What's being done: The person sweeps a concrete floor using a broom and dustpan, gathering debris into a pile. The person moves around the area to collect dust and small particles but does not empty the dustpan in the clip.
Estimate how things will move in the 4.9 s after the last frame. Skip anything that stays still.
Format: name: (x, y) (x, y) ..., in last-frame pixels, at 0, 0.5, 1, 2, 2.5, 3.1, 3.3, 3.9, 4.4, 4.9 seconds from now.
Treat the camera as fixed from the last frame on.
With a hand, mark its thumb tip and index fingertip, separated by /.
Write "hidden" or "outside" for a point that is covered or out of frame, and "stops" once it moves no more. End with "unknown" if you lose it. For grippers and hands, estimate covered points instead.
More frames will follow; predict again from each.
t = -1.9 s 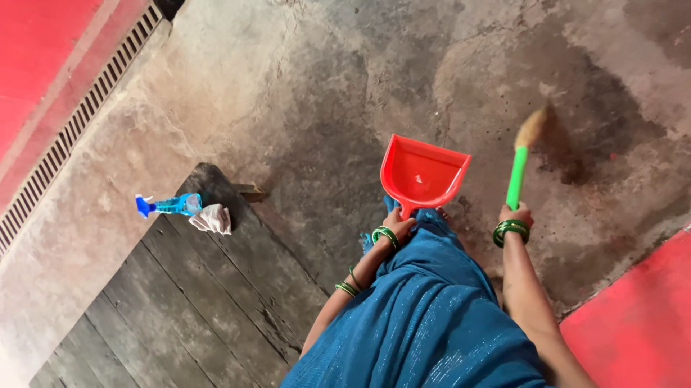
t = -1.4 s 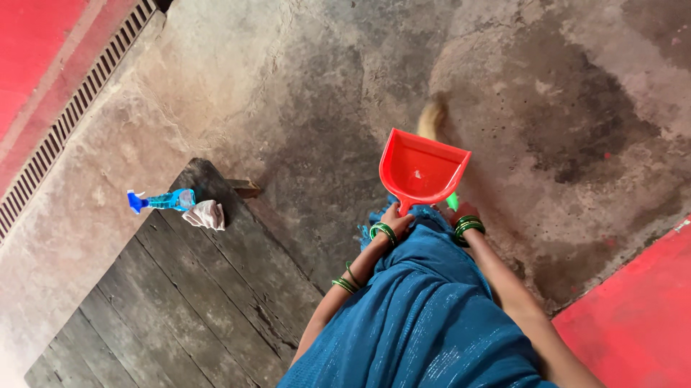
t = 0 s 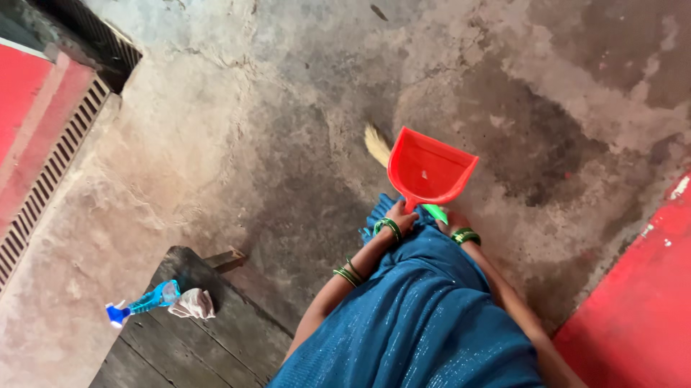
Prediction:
red plastic dustpan: (430, 169) (435, 128) (442, 111) (424, 136) (403, 147) (369, 171) (367, 172) (407, 166) (440, 120) (463, 96)
grass broom with green handle: (383, 157) (483, 102) (448, 74) (495, 81) (355, 149) (461, 127) (479, 146) (358, 150) (542, 75) (432, 62)
left hand: (418, 215)/(411, 206) (433, 175)/(423, 169) (448, 155)/(431, 149) (439, 177)/(425, 174) (420, 191)/(407, 188) (393, 209)/(383, 205) (388, 210)/(379, 206) (418, 211)/(409, 205) (450, 167)/(438, 162) (473, 143)/(457, 141)
right hand: (431, 215)/(434, 204) (491, 151)/(504, 142) (483, 136)/(488, 142) (502, 126)/(510, 115) (435, 179)/(434, 167) (477, 170)/(485, 161) (486, 179)/(493, 177) (449, 195)/(449, 184) (540, 119)/(548, 115) (495, 131)/(496, 119)

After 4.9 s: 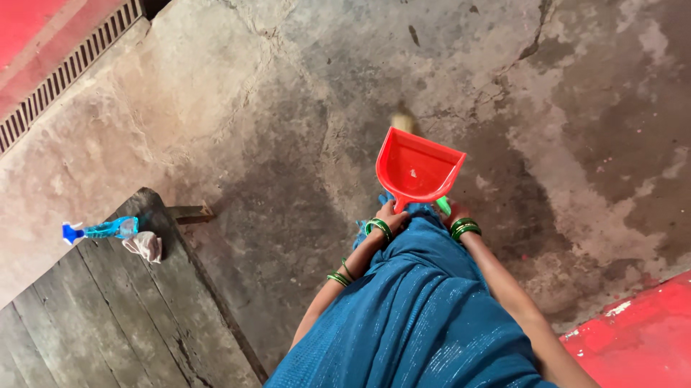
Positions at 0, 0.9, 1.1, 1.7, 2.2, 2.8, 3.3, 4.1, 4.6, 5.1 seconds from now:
red plastic dustpan: (418, 168) (438, 114) (451, 94) (439, 74) (451, 53) (483, 28) (475, 43) (462, 46) (469, 45) (459, 52)
grass broom with green handle: (405, 125) (512, 123) (465, 138) (462, 111) (527, 34) (443, 61) outside (411, 55) (543, 5) (502, 58)
left hand: (407, 215)/(399, 205) (422, 159)/(414, 152) (431, 137)/(424, 128) (425, 118)/(420, 112) (443, 99)/(435, 95) (480, 77)/(466, 74) (478, 90)/(463, 88) (469, 93)/(456, 92) (474, 92)/(461, 90) (469, 96)/(455, 96)
right hand: (434, 211)/(443, 199) (498, 163)/(507, 158) (460, 159)/(470, 153) (470, 130)/(479, 121) (516, 74)/(533, 75) (505, 86)/(502, 70) (561, 31)/(576, 26) (491, 80)/(489, 71) (547, 50)/(555, 51) (506, 82)/(512, 73)

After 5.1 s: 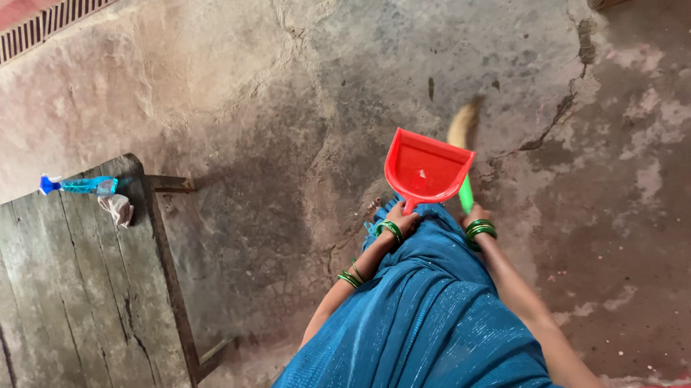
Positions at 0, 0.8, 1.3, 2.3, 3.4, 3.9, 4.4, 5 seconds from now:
red plastic dustpan: (426, 168) (414, 177) (389, 210) (401, 213) (473, 174) (497, 173) (502, 178) (493, 180)
grass broom with green handle: (464, 185) (470, 166) (435, 213) (473, 218) (518, 187) (514, 209) (530, 212) (532, 202)
left hand: (418, 214)/(411, 204) (402, 223)/(397, 211) (378, 252)/(376, 240) (386, 256)/(383, 242) (456, 222)/(448, 208) (478, 218)/(470, 204) (482, 223)/(475, 209) (472, 224)/(465, 212)
right hand: (459, 210)/(469, 202) (471, 212)/(484, 205) (429, 249)/(440, 241) (460, 254)/(473, 251) (520, 215)/(531, 208) (507, 227)/(513, 228) (525, 228)/(535, 222) (520, 233)/(533, 230)

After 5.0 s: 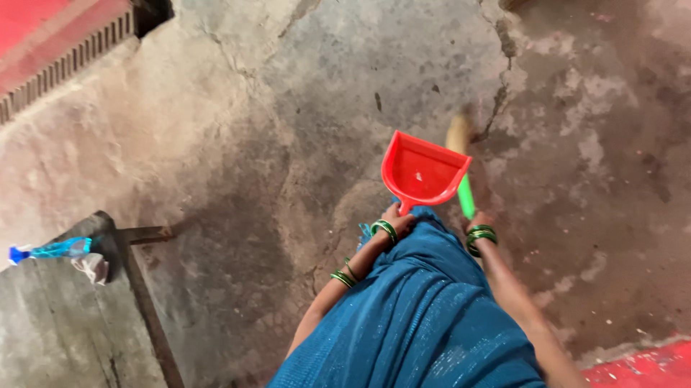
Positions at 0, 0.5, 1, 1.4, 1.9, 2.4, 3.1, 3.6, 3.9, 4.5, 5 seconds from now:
red plastic dustpan: (423, 171) (422, 173) (403, 177) (394, 183) (378, 190) (353, 209) (355, 217) (343, 219) (347, 219) (357, 215) (371, 204)
grass broom with green handle: (464, 185) (374, 163) (475, 157) (408, 148) (412, 210) (417, 198) (330, 176) (404, 209) (347, 183) (387, 191) (408, 218)
left hand: (412, 215)/(406, 205) (412, 217)/(405, 207) (398, 222)/(391, 214) (393, 225)/(388, 217) (373, 234)/(368, 225) (350, 251)/(347, 242) (346, 258)/(344, 247) (338, 261)/(336, 250) (341, 260)/(338, 249) (350, 258)/(349, 246) (364, 247)/(361, 235)
right hand: (459, 215)/(471, 211) (436, 218)/(442, 205) (467, 198)/(474, 199) (426, 219)/(437, 207) (414, 225)/(424, 213) (413, 233)/(422, 231) (381, 254)/(390, 242) (402, 246)/(411, 245) (371, 258)/(381, 246) (399, 241)/(405, 238) (406, 237)/(412, 233)

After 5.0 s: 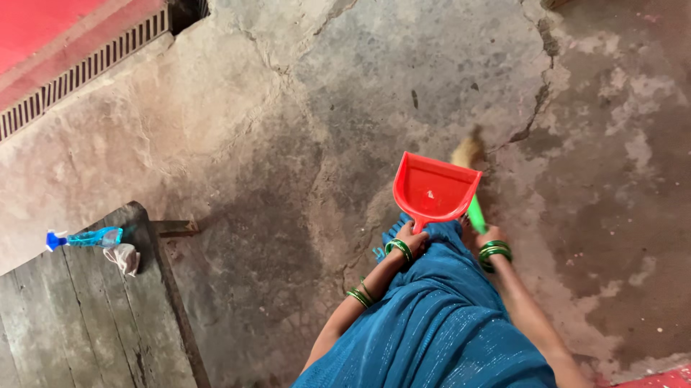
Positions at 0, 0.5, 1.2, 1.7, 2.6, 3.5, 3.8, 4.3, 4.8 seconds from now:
red plastic dustpan: (435, 190) (471, 169) (460, 156) (490, 145) (499, 99) (476, 67) (484, 63) (503, 65) (523, 37)
grass broom with green handle: (473, 205) (431, 137) (508, 149) (444, 121) (462, 73) (550, 74) (488, 114) (478, 16) (575, 43)
left hand: (428, 234)/(422, 223) (460, 214)/(453, 205) (461, 201)/(451, 193) (482, 194)/(474, 185) (485, 142)/(476, 138) (465, 106)/(459, 102) (471, 104)/(464, 99) (486, 104)/(479, 102) (514, 77)/(506, 75)
right hand: (472, 225)/(477, 221) (500, 209)/(505, 202) (518, 192)/(525, 186) (515, 188)/(518, 180) (502, 146)/(508, 137) (531, 112)/(533, 119) (485, 129)/(492, 128) (518, 103)/(529, 95) (568, 85)/(581, 87)

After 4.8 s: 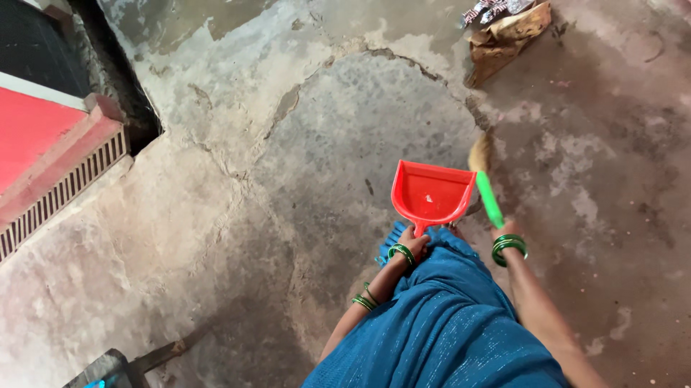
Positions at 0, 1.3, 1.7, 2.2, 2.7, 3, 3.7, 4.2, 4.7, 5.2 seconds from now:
red plastic dustpan: (432, 194) (425, 187) (423, 193) (385, 222) (370, 259) (367, 266) (358, 272) (365, 266) (361, 265) (358, 272)
grass broom with green handle: (483, 181) (442, 156) (377, 191) (454, 172) (409, 262) (355, 294) (414, 232) (331, 282) (405, 223) (398, 275)
left hand: (432, 235)/(426, 228) (437, 227)/(430, 222) (437, 232)/(428, 226) (407, 258)/(399, 255) (393, 295)/(386, 292) (390, 303)/(383, 297) (383, 308)/(377, 303) (387, 304)/(381, 298) (386, 300)/(379, 295) (383, 306)/(376, 302)
right hand: (486, 223)/(499, 220) (476, 208)/(477, 196) (452, 222)/(452, 206) (472, 208)/(482, 203) (412, 272)/(414, 257) (401, 299)/(399, 284) (440, 257)/(445, 250) (406, 292)/(404, 278) (434, 252)/(440, 240) (411, 286)/(408, 269)

